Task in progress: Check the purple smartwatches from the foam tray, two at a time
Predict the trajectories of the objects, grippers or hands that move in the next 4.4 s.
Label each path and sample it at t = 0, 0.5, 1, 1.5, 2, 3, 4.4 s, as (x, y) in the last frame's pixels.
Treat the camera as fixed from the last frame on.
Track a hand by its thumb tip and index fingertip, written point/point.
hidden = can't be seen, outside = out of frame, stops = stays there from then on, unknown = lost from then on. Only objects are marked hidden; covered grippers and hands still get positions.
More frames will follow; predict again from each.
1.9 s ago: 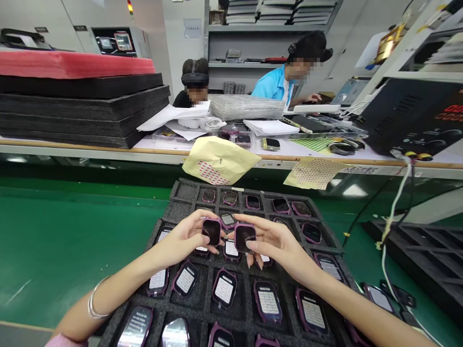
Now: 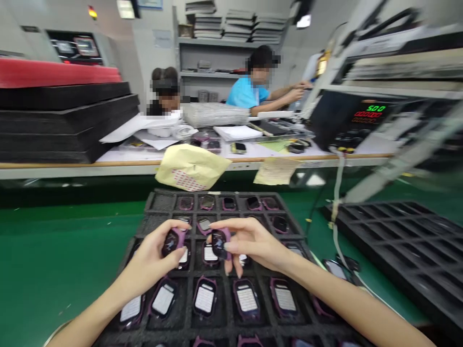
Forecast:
purple smartwatch: (172, 242) (170, 242) (168, 243) (169, 233) (181, 231) (173, 235) (172, 236)
purple smartwatch: (221, 243) (231, 255) (227, 247) (220, 235) (214, 232) (210, 233) (215, 237)
right hand: (224, 247)/(206, 227) (240, 270)/(210, 236) (232, 255)/(208, 229) (221, 237)/(207, 221) (214, 236)/(205, 215) (213, 234)/(202, 215) (216, 240)/(205, 221)

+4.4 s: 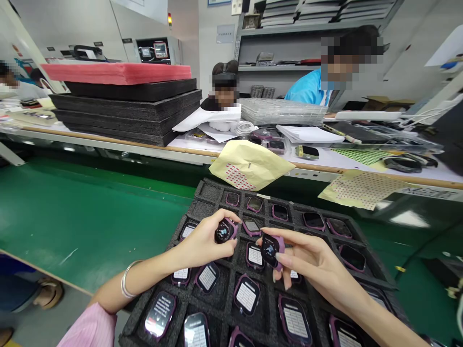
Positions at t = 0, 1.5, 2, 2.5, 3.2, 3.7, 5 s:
purple smartwatch: (226, 231) (234, 234) (236, 238) (227, 236) (225, 237) (225, 235) (222, 232)
purple smartwatch: (272, 249) (274, 250) (274, 251) (268, 250) (270, 253) (273, 256) (281, 254)
left hand: (234, 241)/(240, 223) (240, 249)/(246, 221) (242, 251)/(248, 227) (237, 248)/(242, 233) (233, 247)/(241, 233) (233, 244)/(240, 227) (230, 241)/(236, 225)
right hand: (275, 252)/(258, 227) (272, 249)/(257, 227) (273, 257)/(259, 228) (273, 253)/(256, 227) (273, 259)/(256, 233) (274, 260)/(258, 234) (284, 261)/(265, 234)

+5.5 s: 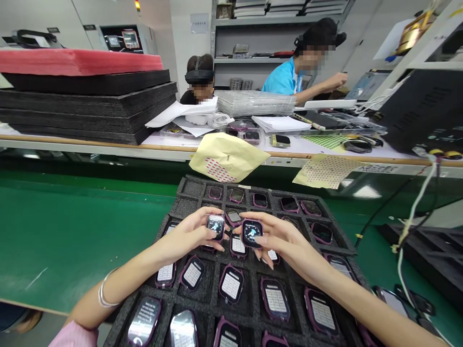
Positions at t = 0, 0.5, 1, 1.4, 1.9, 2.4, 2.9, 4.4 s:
purple smartwatch: (216, 227) (218, 230) (208, 229) (209, 230) (209, 230) (206, 230) (206, 226) (216, 225)
purple smartwatch: (252, 232) (254, 236) (249, 238) (250, 240) (251, 241) (251, 242) (253, 241) (253, 234)
left hand: (219, 232)/(226, 212) (221, 236)/(230, 216) (220, 240)/(222, 224) (219, 241)/(223, 223) (215, 240)/(225, 224) (214, 238)/(220, 224) (216, 235)/(222, 218) (218, 231)/(225, 211)
right hand: (254, 235)/(240, 214) (253, 238)/(240, 213) (251, 239)/(236, 219) (252, 246)/(237, 219) (254, 247)/(238, 222) (254, 248)/(238, 224) (254, 247)/(239, 223) (252, 237)/(241, 213)

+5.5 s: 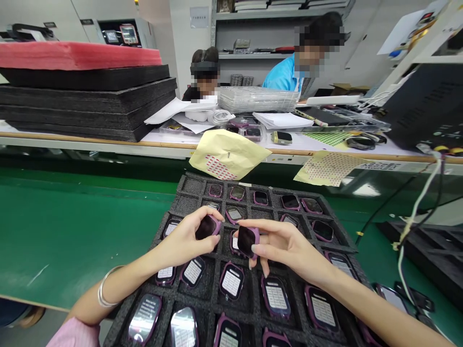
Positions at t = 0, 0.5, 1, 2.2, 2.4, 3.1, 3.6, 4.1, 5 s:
purple smartwatch: (208, 227) (206, 226) (207, 223) (208, 229) (207, 227) (217, 226) (218, 228) (207, 229) (205, 229)
purple smartwatch: (248, 240) (250, 242) (253, 240) (253, 240) (252, 240) (253, 231) (253, 234) (248, 237) (250, 243)
left hand: (217, 238)/(222, 221) (213, 234)/(221, 218) (215, 232)/(222, 215) (216, 237)/(223, 221) (216, 235)/(222, 218) (219, 231)/(225, 211) (224, 236)/(227, 215) (215, 239)/(215, 225) (211, 236)/(213, 225)
right hand: (252, 245)/(235, 221) (255, 247)/(237, 223) (256, 247)/(239, 224) (254, 245)/(239, 223) (254, 245)/(239, 224) (252, 235)/(241, 210) (253, 237)/(241, 210) (252, 240)/(237, 219) (253, 248)/(237, 225)

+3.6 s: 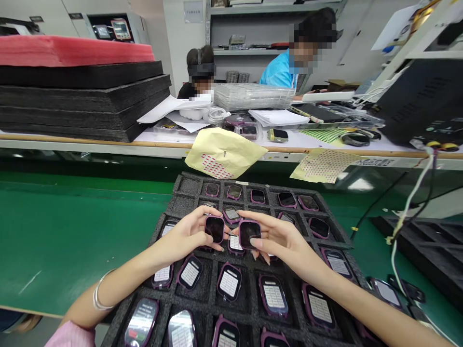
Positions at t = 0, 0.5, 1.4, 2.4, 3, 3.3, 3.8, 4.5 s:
purple smartwatch: (214, 229) (203, 230) (202, 231) (203, 231) (200, 229) (200, 229) (210, 229) (212, 230)
purple smartwatch: (250, 234) (244, 237) (246, 244) (247, 241) (251, 239) (252, 239) (244, 232) (247, 235)
left hand: (221, 237)/(223, 216) (211, 240)/(212, 226) (208, 237)/(210, 226) (210, 238)/(211, 225) (207, 236)/(207, 223) (206, 236)/(206, 223) (219, 234)/(220, 214) (216, 239)/(222, 216)
right hand: (250, 237)/(238, 210) (248, 241)/(233, 219) (250, 248)/(234, 226) (250, 247)/(233, 224) (253, 244)/(237, 221) (255, 243)/(239, 219) (247, 235)/(234, 213) (247, 238)/(236, 216)

